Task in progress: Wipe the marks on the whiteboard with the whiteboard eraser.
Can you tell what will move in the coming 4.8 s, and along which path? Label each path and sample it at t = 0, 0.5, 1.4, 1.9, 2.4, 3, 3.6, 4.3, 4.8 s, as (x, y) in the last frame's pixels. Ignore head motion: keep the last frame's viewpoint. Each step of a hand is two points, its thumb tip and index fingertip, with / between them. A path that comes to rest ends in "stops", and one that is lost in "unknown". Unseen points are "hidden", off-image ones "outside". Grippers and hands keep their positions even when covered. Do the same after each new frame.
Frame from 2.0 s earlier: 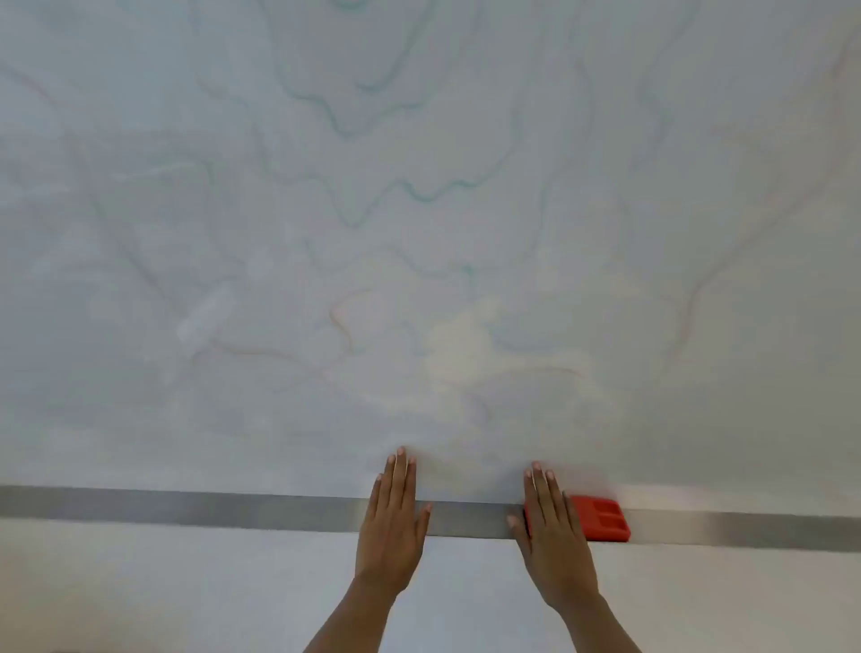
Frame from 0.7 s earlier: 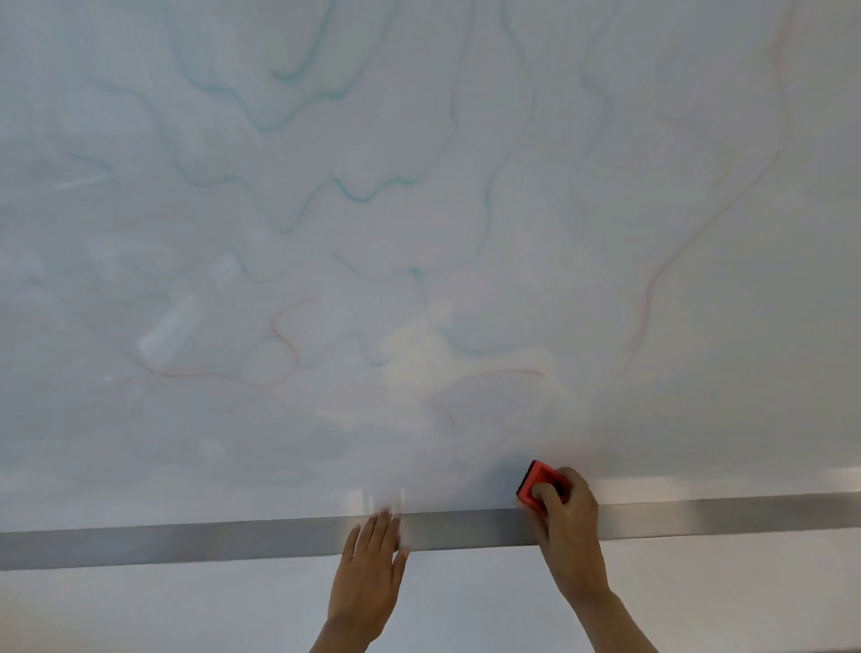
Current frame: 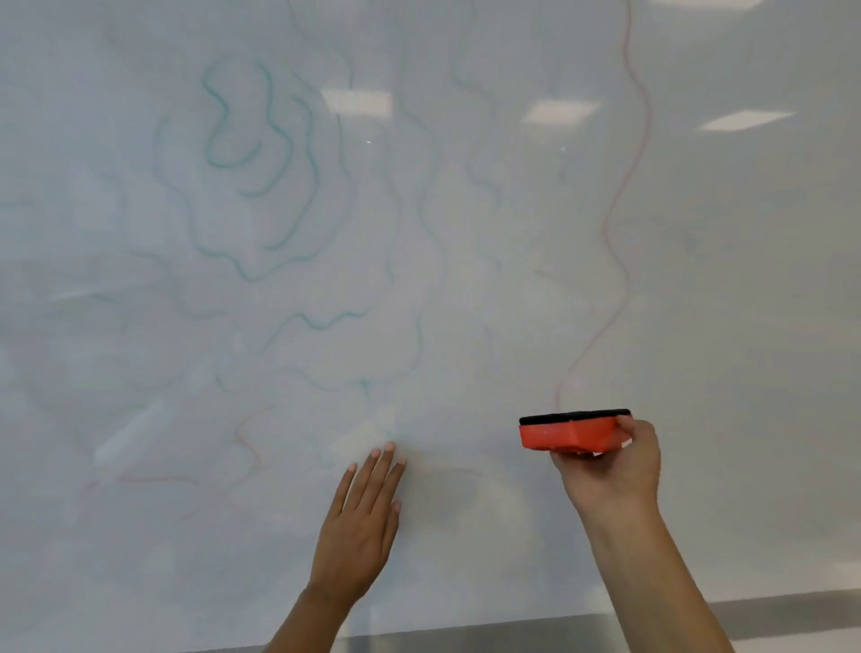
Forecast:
red whiteboard eraser: (576, 431) (647, 246) (619, 111) (623, 88) (574, 108) (625, 74) (548, 73) (605, 19) (597, 30)
left hand: (394, 499)/(398, 459) (406, 263)/(397, 217) (440, 134)/(419, 72) (441, 133)/(415, 72) (440, 133)/(414, 71) (442, 134)/(415, 72) (440, 133)/(414, 69) (437, 132)/(413, 71) (433, 133)/(414, 73)
right hand: (604, 416)/(605, 412) (685, 207)/(656, 211) (600, 121)/(630, 64) (605, 106)/(662, 45) (565, 137)/(607, 74) (604, 99)/(656, 61) (543, 113)/(572, 46) (594, 73)/outside (589, 87)/(622, 6)

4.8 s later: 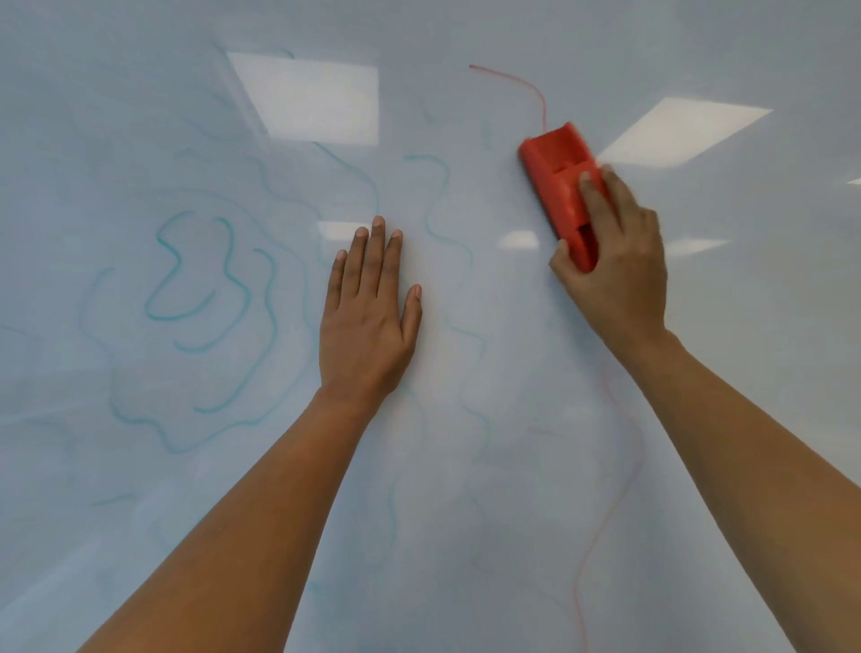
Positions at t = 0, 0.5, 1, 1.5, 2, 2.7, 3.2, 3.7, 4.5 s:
red whiteboard eraser: (569, 193) (473, 181) (471, 62) (448, 74) (538, 203) (312, 115) (352, 93) (351, 94) (231, 35)
left hand: (408, 283)/(388, 229) (340, 211)/(327, 168) (317, 211)/(303, 160) (312, 209)/(296, 160) (311, 208)/(299, 159) (179, 202)/(160, 150) stops
right hand: (568, 241)/(592, 174) (483, 229)/(489, 162) (462, 103)/(492, 32) (442, 120)/(469, 44) (512, 249)/(554, 192) (312, 161)/(333, 94) (357, 136)/(377, 72) (354, 135)/(377, 70) (227, 69)/(247, 8)

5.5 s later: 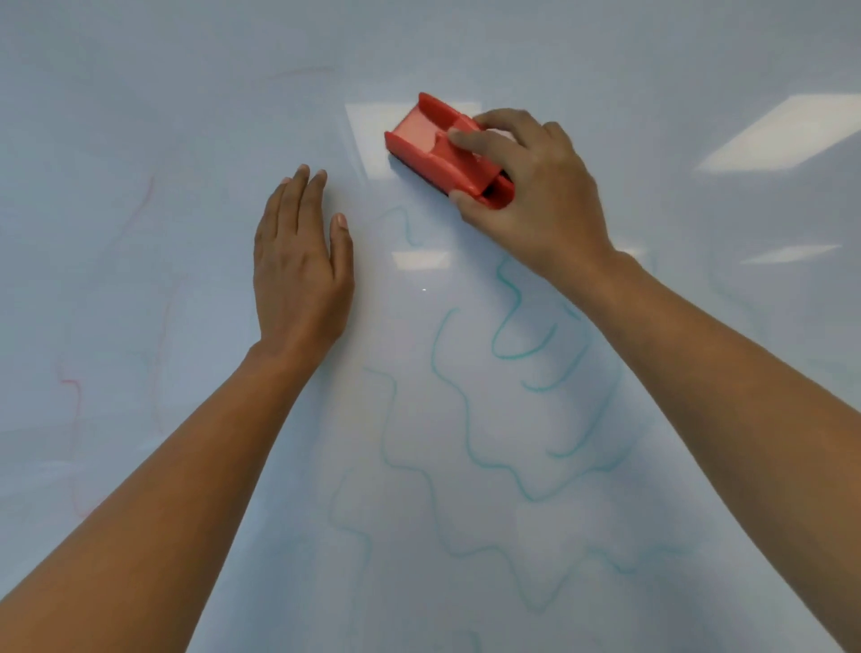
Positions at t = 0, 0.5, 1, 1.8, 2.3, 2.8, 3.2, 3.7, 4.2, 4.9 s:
red whiteboard eraser: (449, 152) (380, 125) (419, 66) (304, 53) (253, 42) (425, 121) (328, 98) (174, 140) (178, 184) (227, 154)
left hand: (330, 216)/(309, 169) (312, 215)/(290, 167) (248, 210)/(232, 163) (226, 222)/(200, 165) (220, 225)/(201, 173) (225, 226)/(208, 175) (124, 212)/(107, 162) (98, 230)/(89, 181) (116, 240)/(106, 194) (128, 241)/(112, 194)
right hand: (458, 188)/(456, 126) (381, 162)/(387, 99) (411, 95)/(438, 34) (309, 83)/(318, 17) (260, 70)/outside (408, 152)/(441, 87) (330, 134)/(341, 63) (207, 173)/(179, 97) (199, 222)/(180, 150) (250, 184)/(235, 109)

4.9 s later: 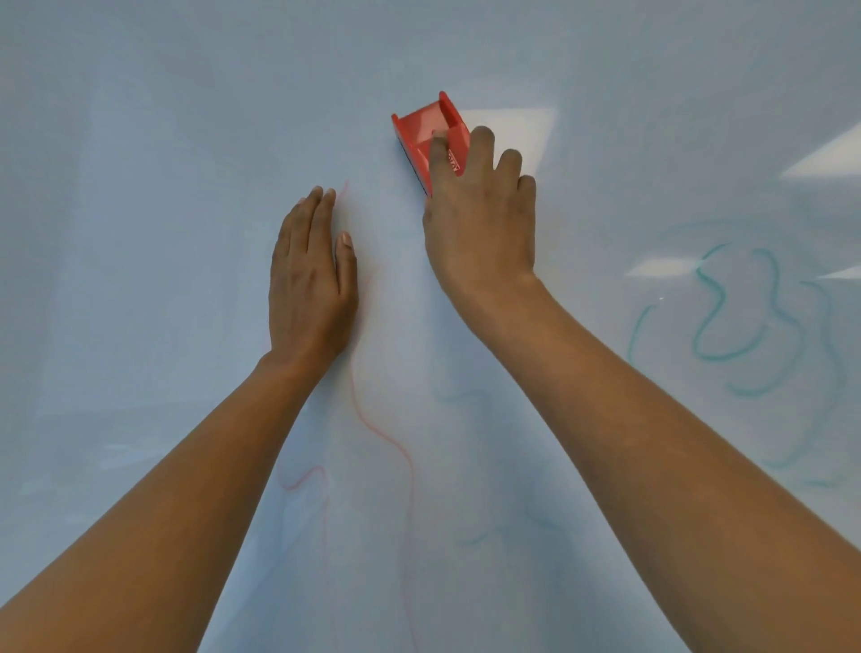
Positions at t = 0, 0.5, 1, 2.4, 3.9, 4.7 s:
red whiteboard eraser: (439, 151) (428, 96) (576, 48) (459, 135) (306, 293) (295, 333)
left hand: (336, 233)/(320, 189) (338, 235)/(321, 190) (336, 235)/(319, 190) (263, 238)/(252, 194) (188, 369)/(191, 323) (186, 370)/(197, 328)
right hand: (456, 179)/(454, 107) (443, 118)/(445, 48) (583, 81)/(601, 12) (469, 160)/(462, 106) (328, 329)/(306, 280) (312, 372)/(295, 319)

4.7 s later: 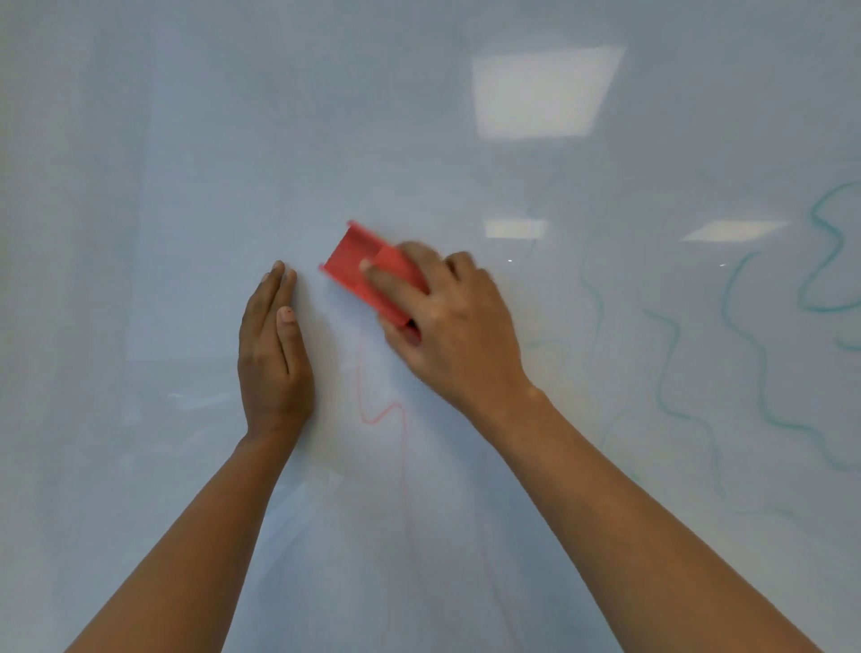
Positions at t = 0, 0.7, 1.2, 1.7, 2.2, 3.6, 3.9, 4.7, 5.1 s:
red whiteboard eraser: (378, 276) (341, 345) (354, 433) (430, 342) (476, 320) (505, 231) (641, 115) (653, 201) outside
left hand: (278, 310)/(283, 272) (252, 306)/(277, 272) (265, 318)/(285, 283) (277, 327)/(284, 287) (302, 316)/(302, 277) (447, 292)/(428, 239) (445, 296)/(426, 241) (564, 244)/(548, 190) (677, 201)/(660, 143)
right hand: (393, 314)/(378, 263) (356, 384)/(337, 332) (372, 470)/(345, 424) (433, 383)/(422, 330) (480, 360)/(477, 306) (513, 270)/(502, 213) (634, 158)/(646, 86) (659, 242)/(661, 178) outside

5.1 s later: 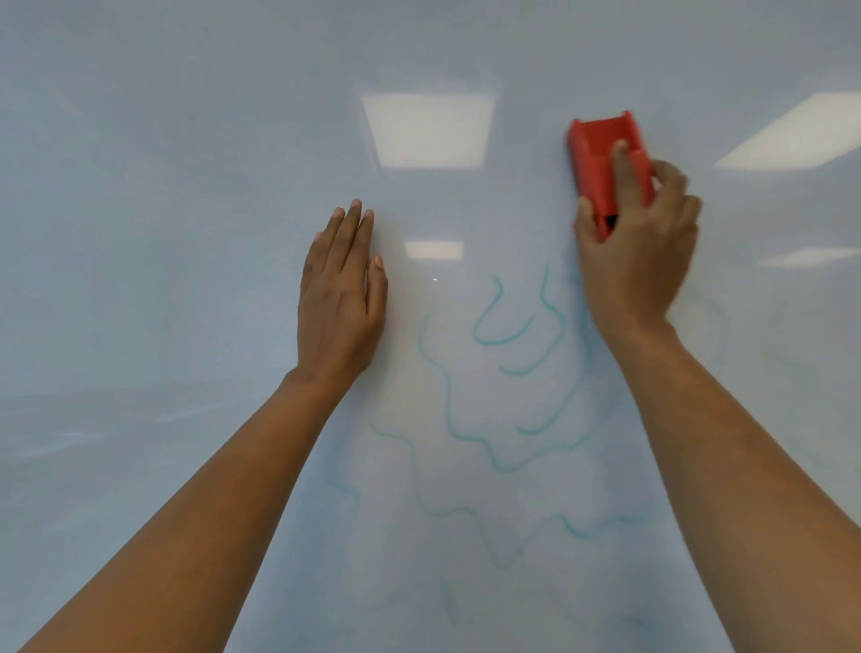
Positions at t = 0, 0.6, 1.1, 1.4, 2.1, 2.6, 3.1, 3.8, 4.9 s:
red whiteboard eraser: (609, 172) (465, 235) (778, 236) (737, 286) (760, 312) (727, 323) (728, 323) (729, 324) outside
left hand: (369, 257)/(361, 207) (379, 264)/(369, 216) (379, 264)/(369, 218) (379, 264)/(369, 219) (490, 320)/(476, 268) (485, 321)/(475, 272) (486, 323)/(475, 274) (498, 321)/(480, 271) (679, 348)/(666, 298)
right hand: (592, 203)/(627, 144) (461, 264)/(473, 208) (749, 255)/(805, 210) (699, 308)/(752, 263) (727, 336)/(776, 291) (703, 345)/(749, 303) (705, 345)/(754, 302) (708, 354)/(743, 304) outside

